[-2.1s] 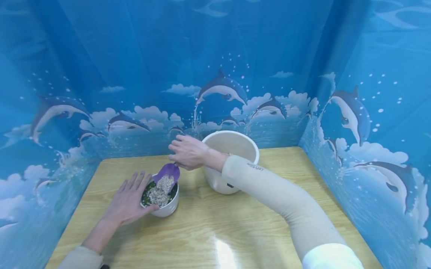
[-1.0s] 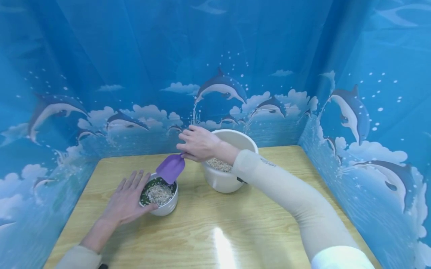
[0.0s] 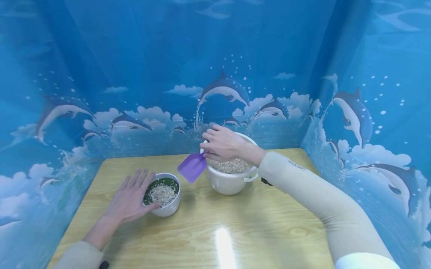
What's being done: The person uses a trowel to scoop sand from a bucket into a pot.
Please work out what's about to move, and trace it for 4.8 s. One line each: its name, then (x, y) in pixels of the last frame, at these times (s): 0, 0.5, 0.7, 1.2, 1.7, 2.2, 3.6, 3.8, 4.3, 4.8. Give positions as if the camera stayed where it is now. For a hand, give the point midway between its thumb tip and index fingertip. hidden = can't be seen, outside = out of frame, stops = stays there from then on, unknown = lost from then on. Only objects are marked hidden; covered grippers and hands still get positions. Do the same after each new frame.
purple plastic trowel: (194, 166) (205, 163) (209, 161) (222, 155) (233, 149) (234, 150) (227, 155) stops
left hand: (157, 187) (166, 182) (173, 181) (187, 175) (201, 170) (207, 167) (213, 160) unknown
right hand: (204, 153) (216, 150) (221, 148) (235, 144) (245, 139) (244, 141) (235, 146) (234, 146) (232, 146) (230, 145)

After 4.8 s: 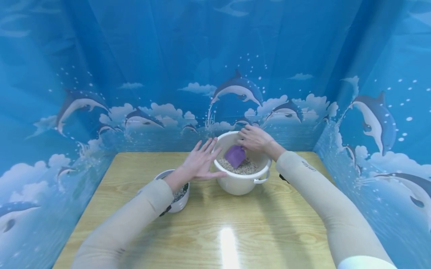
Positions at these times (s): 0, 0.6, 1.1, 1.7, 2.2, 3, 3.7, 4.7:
purple plastic trowel: (236, 155) (234, 157) (233, 159) (232, 162) (233, 163) (237, 166) stops
right hand: (241, 146) (237, 149) (233, 151) (230, 154) (232, 156) (237, 160) (240, 160) (244, 157)

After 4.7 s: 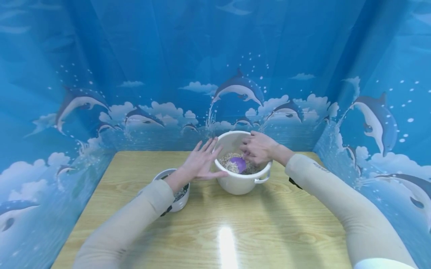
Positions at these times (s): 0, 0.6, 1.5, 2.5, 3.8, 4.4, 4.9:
purple plastic trowel: (237, 164) (239, 161) (240, 159) (240, 157) (240, 155) (238, 154) (234, 154)
right hand: (245, 156) (247, 153) (251, 150) (251, 148) (253, 148) (250, 147) (247, 147)

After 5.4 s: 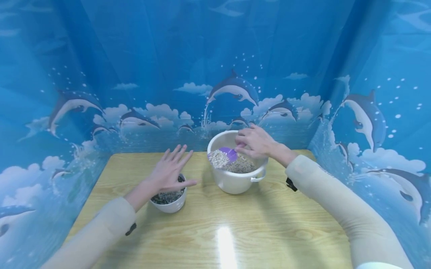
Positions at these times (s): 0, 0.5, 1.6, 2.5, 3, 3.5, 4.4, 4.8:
purple plastic trowel: (224, 156) (216, 160) (198, 169) (190, 170) (187, 170) (185, 170) stops
left hand: (193, 166) (183, 174) (161, 187) (159, 188) unknown
right hand: (237, 149) (229, 152) (211, 157) (202, 160) (200, 161) (198, 160) (194, 160) (192, 160)

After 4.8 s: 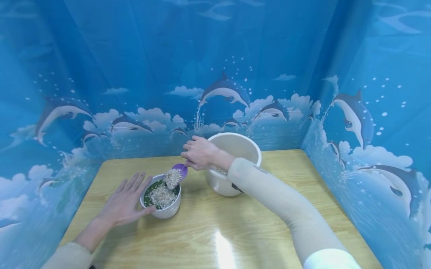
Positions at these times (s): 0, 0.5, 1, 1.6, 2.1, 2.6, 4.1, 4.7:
right hand: (185, 162) (184, 162) (185, 161) (185, 161) (185, 159) (186, 159) (184, 160) (194, 156)

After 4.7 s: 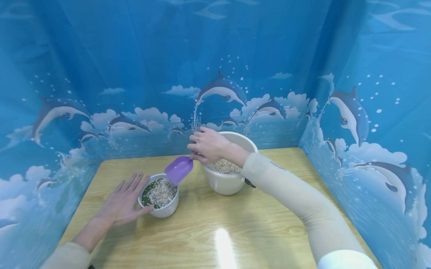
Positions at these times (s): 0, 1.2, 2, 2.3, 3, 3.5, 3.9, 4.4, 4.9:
purple plastic trowel: (181, 168) (211, 160) (228, 154) stops
left hand: (151, 191) (152, 189) (172, 175) (181, 171) unknown
right hand: (191, 155) (224, 149) (241, 145) (243, 145) (243, 144) (242, 144) (242, 144) (240, 143) (236, 144)

